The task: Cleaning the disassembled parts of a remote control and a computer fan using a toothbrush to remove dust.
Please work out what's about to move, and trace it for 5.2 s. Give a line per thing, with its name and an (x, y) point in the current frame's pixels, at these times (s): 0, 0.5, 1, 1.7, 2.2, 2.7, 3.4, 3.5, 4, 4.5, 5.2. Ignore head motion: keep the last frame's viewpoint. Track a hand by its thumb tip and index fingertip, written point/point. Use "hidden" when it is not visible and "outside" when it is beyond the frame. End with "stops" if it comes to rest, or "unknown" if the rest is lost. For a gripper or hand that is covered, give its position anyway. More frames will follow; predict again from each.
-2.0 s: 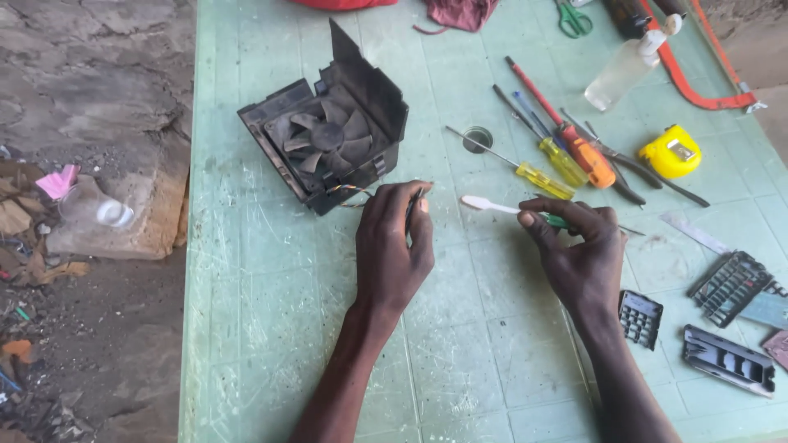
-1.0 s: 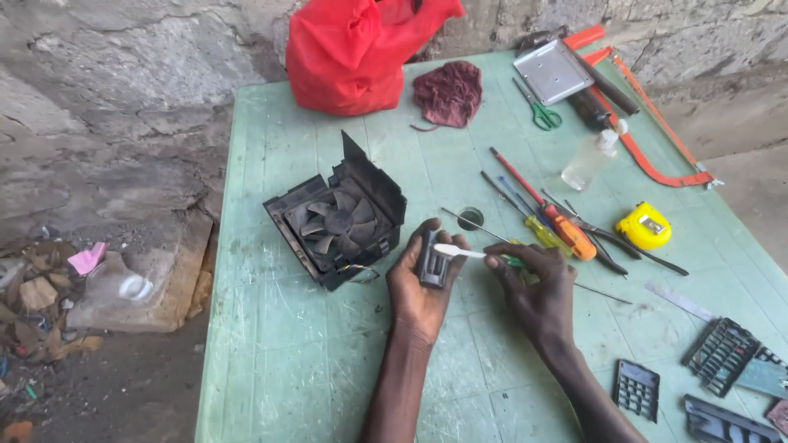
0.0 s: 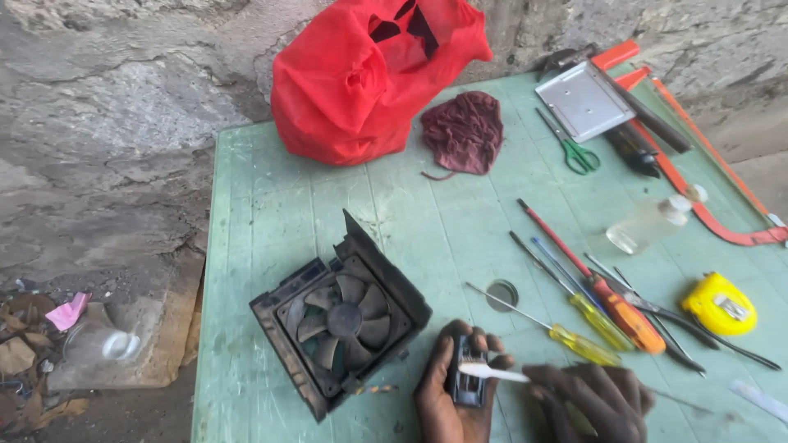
white and green toothbrush: (542, 381) (534, 363) outside outside outside outside outside outside outside outside outside
black remote battery compartment piece: (469, 373) (467, 341) (496, 392) (483, 416) outside outside outside outside outside outside outside
left hand: (446, 342)/(467, 329) (454, 318)/(471, 306) (483, 356)/(509, 354) (450, 371)/(474, 388) (418, 430)/(456, 434) outside outside outside outside outside outside
right hand: (528, 388)/(530, 370) (546, 374)/(536, 362) outside outside outside outside outside outside outside outside outside

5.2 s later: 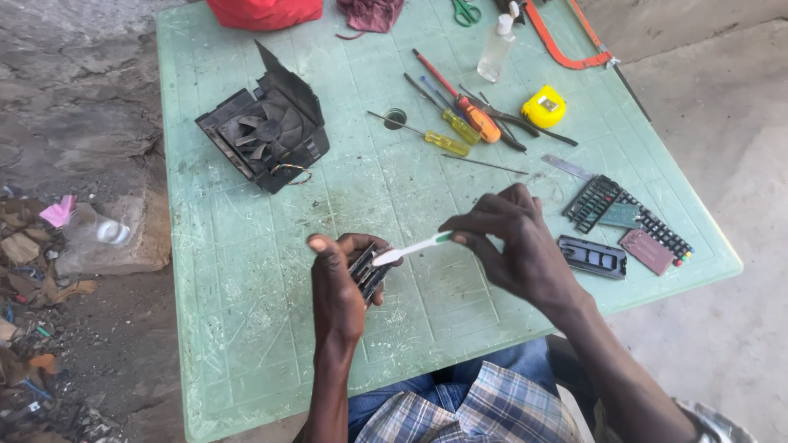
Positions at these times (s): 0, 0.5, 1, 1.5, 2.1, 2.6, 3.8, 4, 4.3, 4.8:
white and green toothbrush: (437, 240) (428, 256) (426, 245) (426, 246) (419, 313) (407, 269) (437, 236) (409, 262) (407, 260) (417, 249)
black remote battery compartment piece: (368, 273) (359, 274) (349, 278) (356, 279) (334, 284) (345, 277) (341, 294) (355, 294) (352, 295) (351, 300)
left hand: (307, 240)/(390, 255) (291, 241)/(384, 251) (275, 259)/(368, 255) (301, 266)/(372, 264) (250, 271)/(352, 259) (265, 275)/(357, 249) (243, 275)/(369, 265) (270, 283)/(380, 270) (274, 287)/(379, 276) (270, 290)/(374, 284)
right hand: (449, 235)/(445, 230) (436, 253)/(429, 247) (441, 241)/(436, 233) (436, 245)/(435, 234) (433, 305)/(421, 305) (424, 274)/(417, 267) (457, 238)/(447, 228) (421, 262)/(416, 255) (416, 259)/(413, 252) (426, 247)/(419, 239)

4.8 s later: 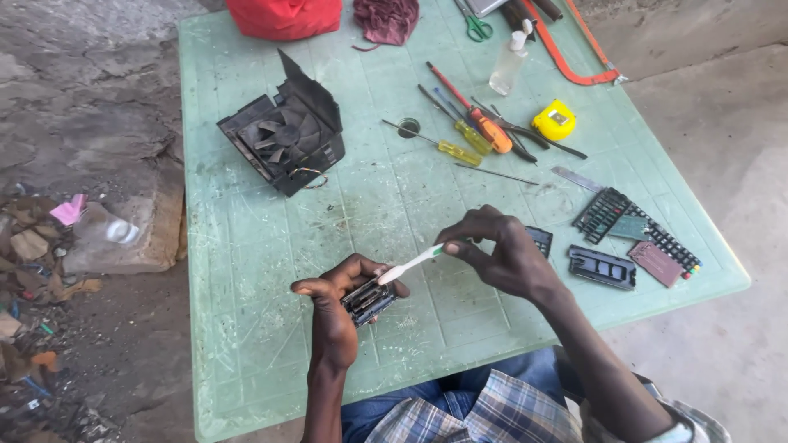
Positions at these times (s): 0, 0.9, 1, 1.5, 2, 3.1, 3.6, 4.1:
white and green toothbrush: (432, 252) (419, 266) (453, 225) (438, 258) (477, 249) (475, 255) (396, 287) (478, 315)
black remote battery compartment piece: (369, 299) (348, 293) (340, 291) (347, 291) (351, 306) (313, 286) (318, 294) (409, 250)
left hand: (295, 286)/(390, 285) (268, 286)/(375, 259) (251, 284)/(364, 263) (255, 287)/(365, 260) (267, 332)/(369, 278) (238, 283)/(318, 257) (244, 286)/(319, 264) (400, 235)/(417, 219)
right hand: (442, 250)/(435, 243) (434, 266)/(425, 256) (463, 230)/(459, 221) (454, 256)/(443, 251) (486, 254)/(480, 245) (489, 266)/(480, 257) (409, 302)/(403, 288) (493, 322)/(488, 319)

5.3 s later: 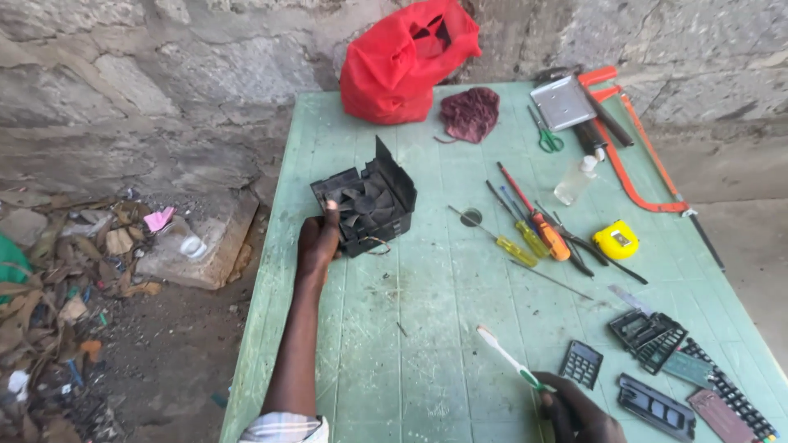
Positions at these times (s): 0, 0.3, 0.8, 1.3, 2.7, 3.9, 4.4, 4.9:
white and green toothbrush: (523, 370) (529, 373) (524, 385) (525, 367) (508, 314) stops
computer fan in black housing: (364, 206) (358, 207) (396, 297) (399, 349) (439, 331) (448, 308) (446, 307) (448, 297)
left hand: (334, 201)/(341, 234) (325, 224)/(333, 237) (346, 300)/(351, 306) (346, 361)/(356, 367) outside/(469, 427) (416, 293)/(404, 303) (430, 297)/(402, 273) (468, 313)/(461, 302)
right hand: (543, 394)/(536, 380) (544, 394)/(547, 393) (557, 390)/(561, 379) (535, 383)/(532, 371) (499, 369)/(500, 352) (490, 314)/(503, 331) (490, 315)/(496, 328) (488, 315)/(496, 327)

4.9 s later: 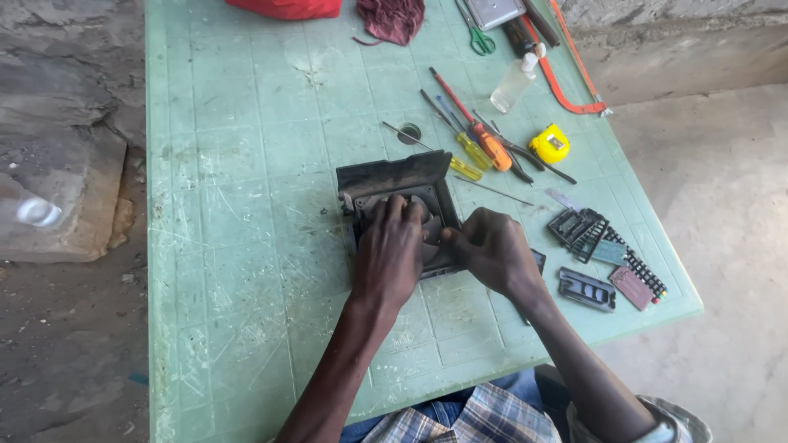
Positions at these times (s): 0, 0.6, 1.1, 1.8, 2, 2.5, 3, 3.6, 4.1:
computer fan in black housing: (404, 224) (406, 224) (405, 227) (406, 226) (404, 228) (387, 250) (386, 253) (384, 249) (395, 248)
left hand: (424, 238)/(416, 227) (420, 241)/(419, 228) (380, 208)/(348, 225) (353, 198)/(359, 232) (350, 202)/(358, 232) (318, 242)/(340, 261) (317, 241)/(342, 264) (320, 236)/(344, 259) (331, 231)/(351, 258)
right hand: (449, 236)/(457, 247) (451, 234)/(460, 246) (447, 235)/(458, 248) (453, 229)/(463, 244) (446, 233)/(461, 212) (428, 271)/(439, 207) (431, 276)/(417, 207) (420, 274)/(409, 220) (435, 266)/(418, 217)

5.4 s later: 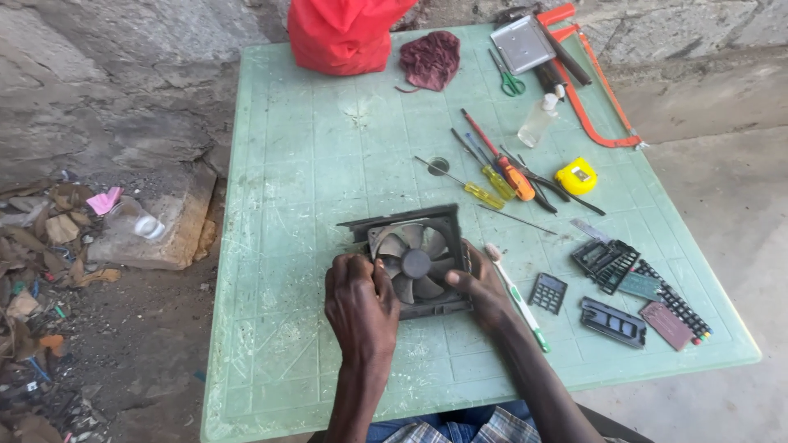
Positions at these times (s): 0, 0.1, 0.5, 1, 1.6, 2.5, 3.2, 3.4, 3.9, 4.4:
computer fan in black housing: (415, 263) (414, 261) (416, 260) (397, 266) (386, 269) (402, 263) (392, 251) (383, 255) stops
left hand: (376, 265)/(373, 279) (374, 267)/(373, 284) (376, 265)/(370, 282) (360, 272)/(363, 288) (347, 266)/(342, 286) (379, 256)/(375, 263) (330, 267)/(318, 260) (333, 257)/(317, 264) (336, 255)/(336, 255) (332, 257)/(335, 252)
right hand: (448, 275)/(440, 235) (453, 268)/(445, 230) (447, 264)/(441, 230) (471, 265)/(485, 256) (430, 275)/(433, 291) (434, 264)/(439, 273) (370, 300)/(388, 283) (372, 300)/(382, 296) (366, 292)/(381, 298) (364, 284)/(380, 288)

